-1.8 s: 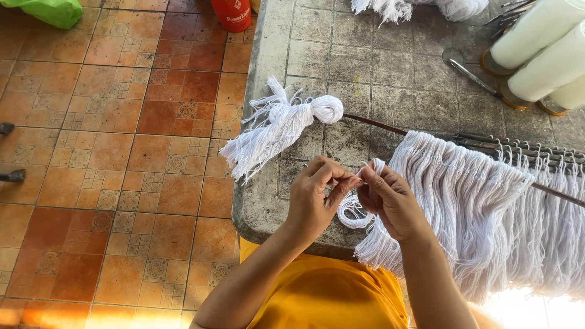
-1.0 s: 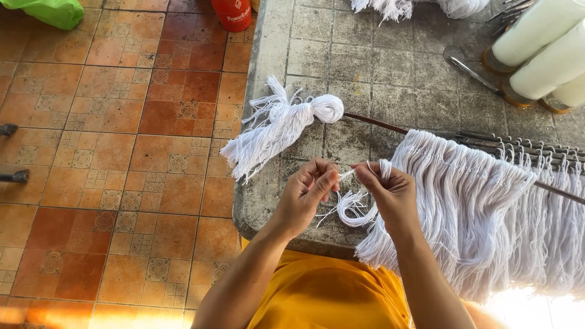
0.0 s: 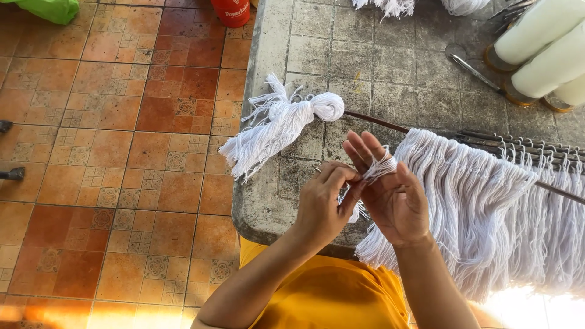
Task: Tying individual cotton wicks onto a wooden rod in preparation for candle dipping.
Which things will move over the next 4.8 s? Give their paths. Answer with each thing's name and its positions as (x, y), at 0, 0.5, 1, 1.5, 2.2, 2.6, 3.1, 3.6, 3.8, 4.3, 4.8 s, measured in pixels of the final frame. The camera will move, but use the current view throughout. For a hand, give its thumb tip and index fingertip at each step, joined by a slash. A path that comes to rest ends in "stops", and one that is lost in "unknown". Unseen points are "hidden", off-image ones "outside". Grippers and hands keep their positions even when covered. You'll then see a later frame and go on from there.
small bunch of looped white wicks: (370, 177) (378, 186) (349, 138) (345, 137) (345, 133) (361, 206) (438, 144) (464, 157) (392, 162) (384, 184) (387, 183)
single white cotton wick: hidden hidden hidden hidden hidden (326, 165) (378, 161) (360, 172) (342, 173) (321, 172) (319, 168)
left hand: (361, 183)/(357, 182) (364, 204)/(367, 209) (309, 116)/(311, 113) (313, 123)/(311, 114) (311, 123)/(311, 115) (311, 118)/(311, 109) (339, 168)/(353, 154) (293, 177)/(290, 174) (308, 182)/(304, 178) (307, 177)/(309, 173) (297, 172)/(301, 167)
right hand: (404, 164)/(365, 134) (417, 151)/(407, 178) (334, 112)/(338, 110) (331, 120)/(339, 119) (337, 127)/(340, 127) (369, 226)/(365, 230) (418, 153)/(417, 148) (458, 143)/(456, 150) (372, 152)/(365, 154) (324, 171)/(325, 167) (326, 171)/(328, 166)

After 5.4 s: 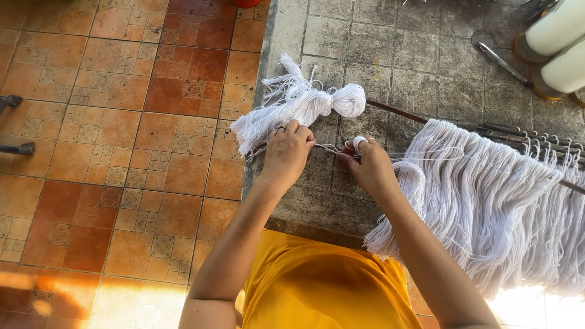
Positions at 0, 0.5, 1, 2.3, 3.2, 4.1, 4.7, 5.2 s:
small bunch of looped white wicks: (404, 170) (406, 138) (383, 165) (413, 157) (498, 171) (400, 183) (437, 169) (436, 177)
single white cotton wick: (335, 151) (349, 148) (356, 162) (370, 150) (389, 140) (324, 174) (384, 164) (372, 178)
left hand: (313, 143)/(308, 146) (321, 149)/(315, 156) (342, 152)/(341, 146) (360, 157)/(366, 132) (308, 151)/(314, 150) (368, 171)/(364, 168) (370, 179)/(381, 172) (382, 189)/(389, 186)
right hand: (340, 158)/(345, 154) (393, 126)/(382, 143) (354, 175)/(354, 175) (366, 164)/(370, 163) (480, 131)/(489, 140) (373, 187)/(373, 185) (395, 147)/(397, 147) (378, 181)/(381, 173)

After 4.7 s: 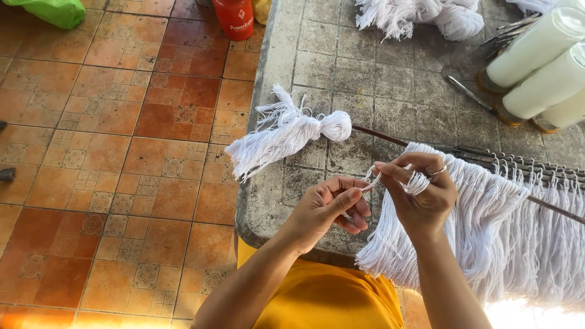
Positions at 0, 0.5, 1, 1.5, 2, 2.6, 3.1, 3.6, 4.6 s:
small bunch of looped white wicks: (416, 185) (415, 191) (380, 199) (377, 204) (375, 206) (370, 213) (371, 213) (381, 205) (380, 187)
single white cotton wick: (369, 181) (359, 194) (337, 198) (363, 186) (366, 185) (361, 188) (360, 184) (365, 187) hidden
left hand: (358, 194)/(368, 189) (369, 204)/(375, 201) (366, 190)/(369, 185) (366, 191)/(359, 184) (359, 184)/(362, 181) (352, 182)/(354, 187) (347, 175)/(348, 182) (364, 186)/(362, 189) (378, 197)/(356, 172)
right hand: (379, 166)/(380, 165) (365, 196)/(367, 188) (367, 192)/(369, 183) (366, 182)/(369, 178) (369, 191)/(369, 189) (376, 180)/(365, 187) (377, 184)/(368, 186) (364, 193)/(362, 189) (396, 174)/(372, 161)

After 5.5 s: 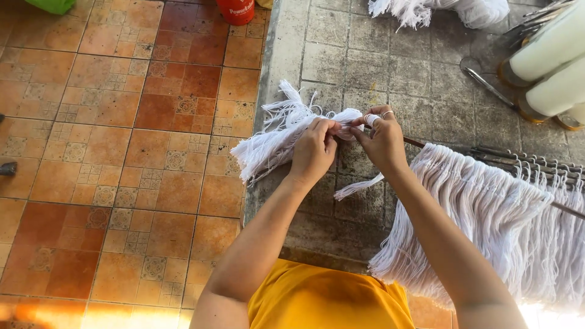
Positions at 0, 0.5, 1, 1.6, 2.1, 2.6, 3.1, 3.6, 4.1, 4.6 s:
small bunch of looped white wicks: (377, 175) (377, 175) (377, 176) (418, 172) (440, 207) (404, 197) (406, 197) (393, 209) (458, 206) (399, 185)
single white cotton wick: hidden hidden (347, 141) (389, 184) (364, 194) (335, 194) (328, 191) (326, 201) (381, 169) (364, 195)
left hand: (329, 139)/(337, 132) (333, 134)/(338, 124) (330, 130)/(336, 123) (383, 184)/(400, 173) (300, 186)/(300, 177) (323, 196)/(318, 193) (301, 190)/(294, 189) (323, 202)/(317, 202) (310, 183)/(319, 184) (351, 197)/(353, 195)
right hand: (354, 131)/(356, 125) (353, 129)/(355, 125) (354, 155)/(356, 154) (390, 181)/(420, 198) (443, 171)/(478, 198) (342, 201)/(344, 195) (343, 199)/(346, 196) (329, 205)/(325, 200) (465, 155)/(475, 162) (369, 191)/(367, 188)

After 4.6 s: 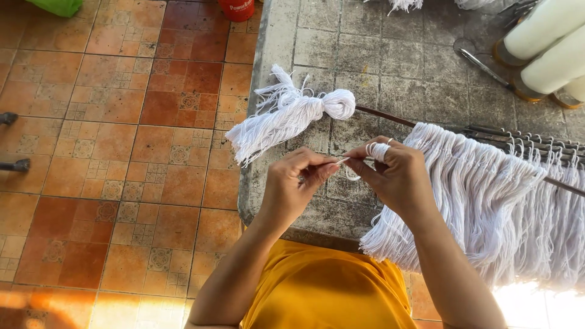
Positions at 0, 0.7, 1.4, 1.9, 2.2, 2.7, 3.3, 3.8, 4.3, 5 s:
small bunch of looped white wicks: (378, 154) (371, 188) (369, 193) (369, 194) (364, 198) (367, 194) (372, 188) (379, 183) (378, 187) (382, 187)
single white cotton wick: (346, 164) (317, 217) (369, 166) (368, 166) (365, 171) (356, 165) (362, 173) (376, 165) (372, 165) (378, 165)
left hand: (333, 167)/(335, 166) (360, 172)/(364, 169) (365, 166)/(362, 166) (365, 167)/(365, 167) (359, 165)/(358, 166) (341, 158)/(344, 166) (362, 153)/(365, 148) (368, 170)/(365, 172) (353, 169)/(356, 169) (364, 170)/(362, 171)
right hand: (350, 161)/(348, 158) (355, 180)/(361, 175) (373, 173)/(376, 172) (375, 167)/(368, 177) (375, 164)/(368, 175) (373, 169)/(372, 174) (382, 176)/(372, 184) (389, 172)/(375, 143) (367, 175)/(370, 155) (375, 174)/(386, 146)

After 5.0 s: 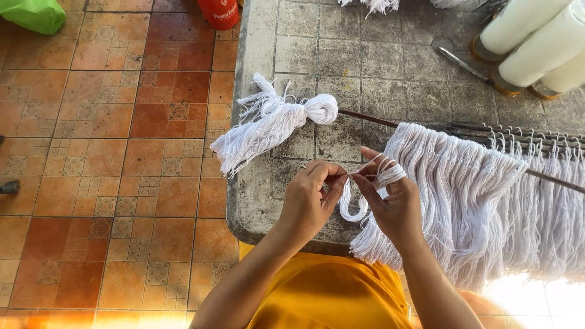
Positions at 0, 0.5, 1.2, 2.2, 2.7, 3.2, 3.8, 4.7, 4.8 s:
small bunch of looped white wicks: (364, 192) (366, 192) (361, 188) (336, 141) (331, 138) (331, 138) (330, 139) (332, 149) (336, 164)
single white cotton wick: hidden hidden hidden hidden hidden hidden hidden (315, 150) (317, 171)
left hand: (344, 176)/(343, 178) (338, 179)/(341, 181) (371, 194)/(360, 169) (296, 133)/(300, 118) (298, 136)/(301, 115) (299, 136)/(303, 115) (301, 136)/(304, 116) (298, 135)/(306, 120) (298, 134)/(305, 121)
right hand: (356, 180)/(365, 151) (354, 196)/(349, 174) (382, 162)/(369, 183) (335, 130)/(335, 123) (330, 125)/(334, 122) (331, 124)/(335, 121) (332, 123)/(332, 122) (324, 160)/(335, 166) (337, 203)/(336, 201)

